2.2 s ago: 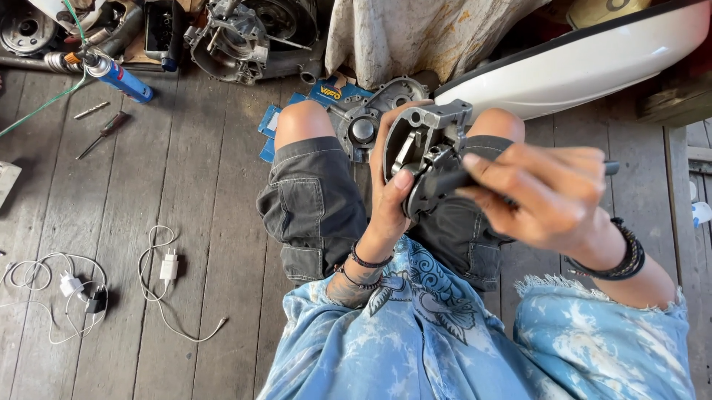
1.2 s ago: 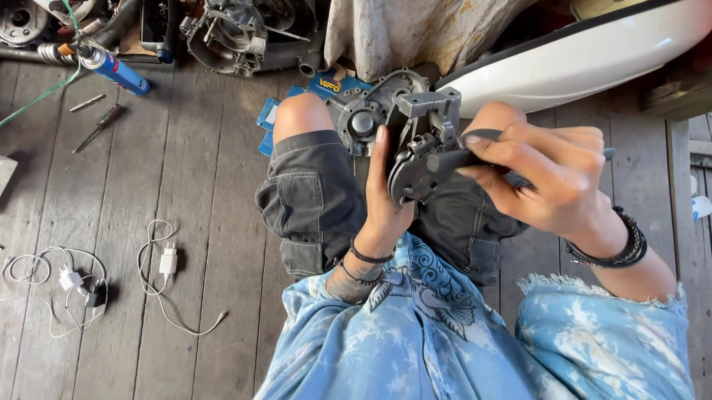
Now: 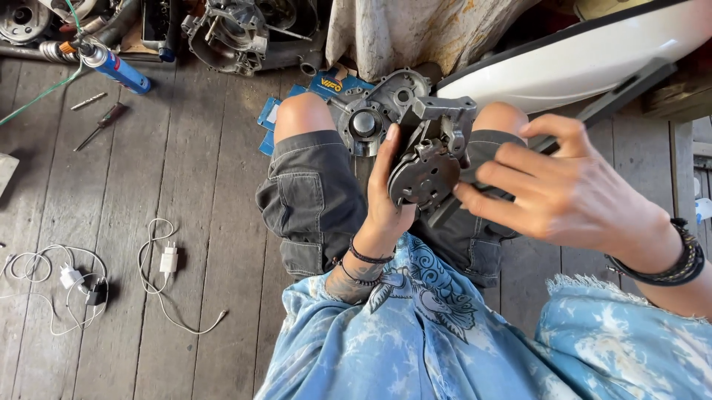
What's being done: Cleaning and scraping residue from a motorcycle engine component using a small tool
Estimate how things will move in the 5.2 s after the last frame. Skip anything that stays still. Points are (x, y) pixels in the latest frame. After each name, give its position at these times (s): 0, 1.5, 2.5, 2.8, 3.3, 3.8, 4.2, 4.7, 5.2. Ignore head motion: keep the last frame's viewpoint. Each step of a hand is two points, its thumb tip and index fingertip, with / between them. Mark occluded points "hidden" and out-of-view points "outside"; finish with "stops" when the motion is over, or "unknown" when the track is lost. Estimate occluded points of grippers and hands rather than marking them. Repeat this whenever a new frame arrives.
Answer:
grey metal gear selector housing: (429, 151) (438, 155) (438, 148) (417, 130) (392, 124) (427, 158) (441, 163) (432, 163) (417, 161)
dark-handled wire brush: (551, 142) (534, 164) (560, 127) (566, 132) (481, 164) (499, 163) (501, 170) (530, 167) (519, 164)
left hand: (391, 156)/(395, 130) (416, 172)/(394, 138) (398, 130)/(429, 103) (386, 131)/(402, 92) (425, 168)/(360, 106) (466, 214)/(418, 122) (479, 219)/(435, 125) (470, 227)/(429, 128) (453, 222)/(420, 122)
right hand: (484, 169)/(465, 182) (433, 220)/(445, 185) (439, 201)/(462, 161) (457, 183)/(485, 150) (467, 157)/(478, 152) (479, 150)/(495, 156) (484, 161)/(500, 163) (483, 164)/(511, 124) (472, 150)/(476, 146)

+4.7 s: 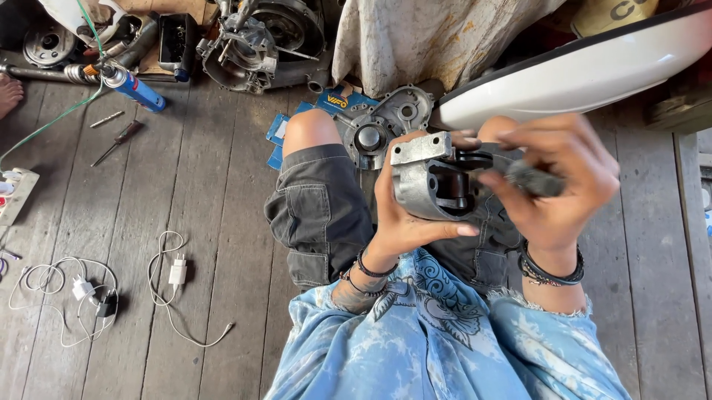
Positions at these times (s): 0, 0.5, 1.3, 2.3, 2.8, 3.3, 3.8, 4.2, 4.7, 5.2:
grey metal gear selector housing: (434, 174) (420, 173) (417, 182) (419, 182) (415, 191) (430, 193) (431, 187) (428, 196) (424, 171) (413, 176)
dark-handled wire brush: (527, 178) (517, 176) (517, 209) (500, 209) (487, 217) (483, 184) (482, 172) (486, 160) (507, 180) (516, 204)
left hand: (472, 235)/(431, 143) (455, 230)/(422, 136) (447, 233)/(424, 150) (445, 234)/(423, 153) (391, 235)/(410, 156) (401, 194)/(451, 139) (408, 169)/(409, 96) (410, 171)/(436, 116) (397, 157)/(428, 102) (389, 179)/(399, 120)
right hand: (482, 176)/(508, 137) (473, 163)/(476, 159) (470, 171)/(468, 162) (466, 171)/(467, 162) (450, 186)/(457, 168) (436, 198)/(458, 145) (449, 191)/(425, 143) (443, 177)/(430, 153) (452, 199)/(462, 160) (462, 187)/(471, 169)

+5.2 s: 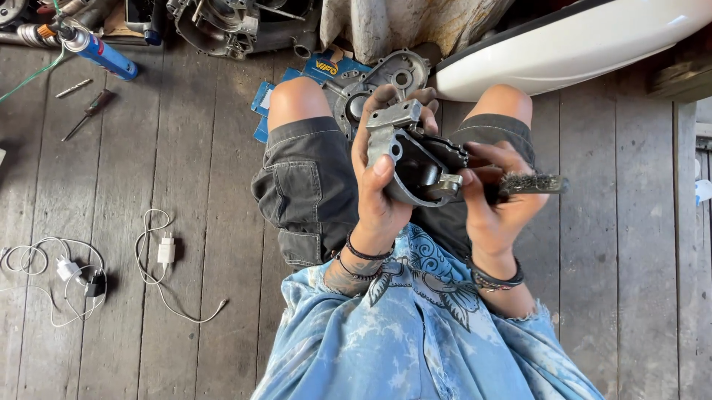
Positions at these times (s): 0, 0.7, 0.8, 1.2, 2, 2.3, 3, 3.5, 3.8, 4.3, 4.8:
grey metal gear selector housing: (412, 156) (405, 170) (405, 172) (386, 184) (405, 182) (407, 190) (401, 193) (389, 194) (399, 194) (394, 195) (404, 196)
dark-handled wire brush: (523, 186) (482, 187) (480, 187) (468, 180) (464, 188) (464, 201) (461, 195) (463, 190) (462, 194) (465, 191) (457, 202)
left hand: (386, 161)/(396, 92) (398, 196)/(387, 127) (401, 197)/(391, 133) (378, 208)/(385, 156) (409, 204)/(414, 150) (405, 211)/(415, 160) (406, 216)/(406, 167) (395, 217)/(395, 168) (403, 219)/(404, 171) (406, 231)/(402, 176) (409, 230)/(407, 175)
right hand: (464, 167)/(474, 147) (479, 188)/(491, 183) (475, 184)/(493, 180) (459, 175)/(480, 175) (464, 184)/(477, 190) (475, 187)/(482, 195) (471, 181)/(481, 198) (469, 180)/(480, 197) (469, 183)/(478, 198) (466, 180)/(472, 191) (463, 186)/(470, 202)

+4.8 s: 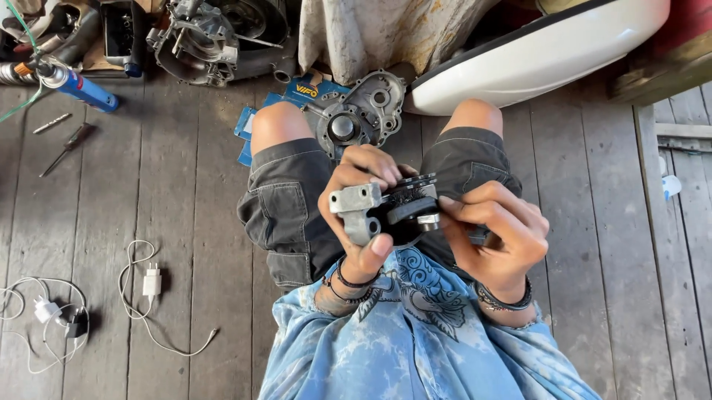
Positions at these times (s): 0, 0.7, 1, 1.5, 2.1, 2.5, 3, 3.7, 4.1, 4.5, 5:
dark-handled wire brush: (434, 213) (440, 208) (444, 207) (441, 211) (438, 209) (441, 211) (445, 202) (441, 212) (452, 205) (453, 199) (446, 205)
left hand: (388, 244)/(383, 191) (389, 243)/(386, 190) (391, 239)/(391, 189) (402, 242)/(397, 191) (397, 239)/(392, 189) (398, 240)/(393, 190) (395, 240)/(389, 189) (392, 244)/(388, 191) (387, 240)/(383, 189) (376, 238)/(371, 185) (387, 238)/(379, 185)
right hand: (438, 198)/(446, 213) (444, 196)/(448, 208) (447, 197)/(452, 208) (446, 199)/(450, 210) (443, 197)/(448, 210) (443, 197)/(450, 209) (448, 191)/(454, 205) (444, 198)/(452, 210) (455, 194)/(461, 203) stops

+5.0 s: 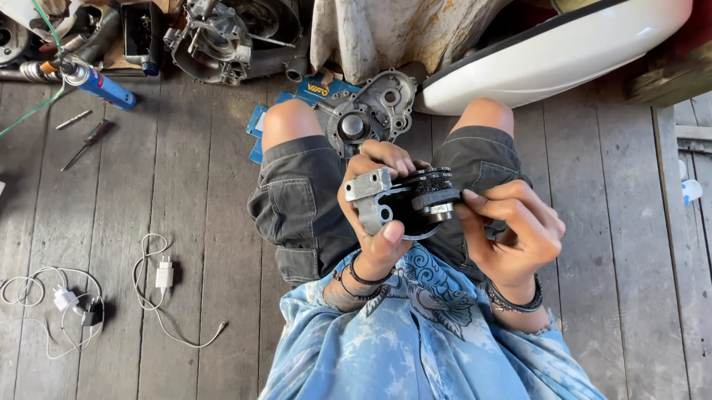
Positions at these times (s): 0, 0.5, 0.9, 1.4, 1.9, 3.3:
dark-handled wire brush: (454, 202) (462, 197) (463, 199) (453, 211) (488, 185) (478, 190)
left hand: (394, 232)/(388, 181) (390, 231)/(384, 183) (401, 237)/(390, 188) (409, 240)/(399, 191) (386, 229)/(389, 183) (399, 210)/(414, 170)
right hand: (460, 191)/(465, 201) (466, 190)/(470, 198) (468, 190)/(471, 201) (460, 197)/(465, 210) (463, 208)/(464, 176) (432, 186)/(442, 177)

